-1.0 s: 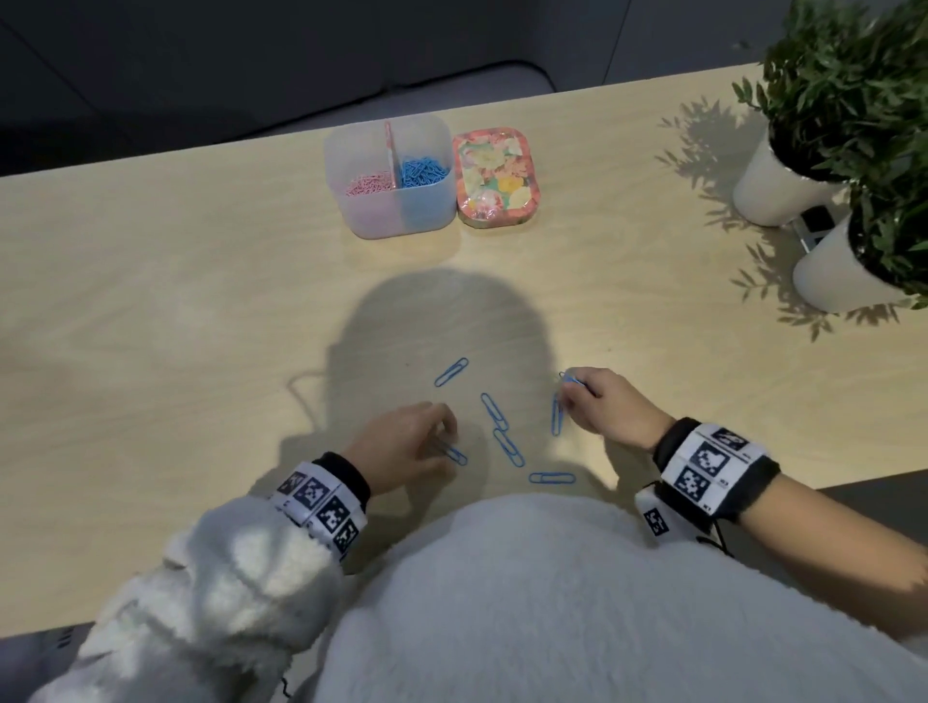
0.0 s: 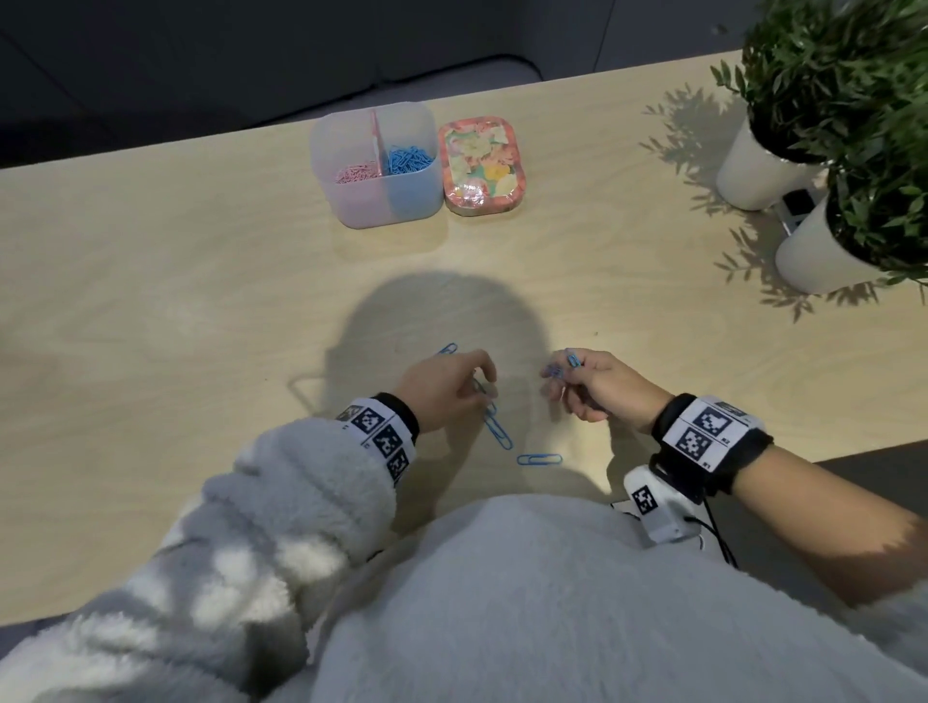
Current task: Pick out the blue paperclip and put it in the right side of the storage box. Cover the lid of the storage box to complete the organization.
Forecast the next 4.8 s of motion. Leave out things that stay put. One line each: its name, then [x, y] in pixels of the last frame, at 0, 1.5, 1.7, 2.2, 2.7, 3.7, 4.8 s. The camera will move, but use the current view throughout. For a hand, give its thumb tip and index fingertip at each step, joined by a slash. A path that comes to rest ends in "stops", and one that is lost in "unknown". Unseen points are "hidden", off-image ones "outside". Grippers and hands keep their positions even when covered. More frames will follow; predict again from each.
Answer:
floral box lid: [481, 165] [481, 165] [481, 165] [481, 165] [481, 165] [495, 135] [413, 194]
translucent storage box: [377, 165] [377, 165] [377, 165] [377, 165] [377, 165] [377, 165] [420, 246]
blue paperclip: [573, 359] [448, 353] [478, 338] [518, 173] [405, 100] hidden hidden
left hand: [489, 393]/[487, 381] [382, 262]/[378, 272] [395, 152]/[396, 159] [404, 114]/[410, 127] [316, 167]/[307, 148] [331, 170]/[350, 165] [344, 179]/[358, 174]
right hand: [564, 373]/[549, 375] [441, 369]/[455, 358] [473, 353]/[491, 349] [505, 184]/[495, 192] [398, 99]/[389, 94] [517, 146]/[540, 115] [449, 144]/[451, 153]

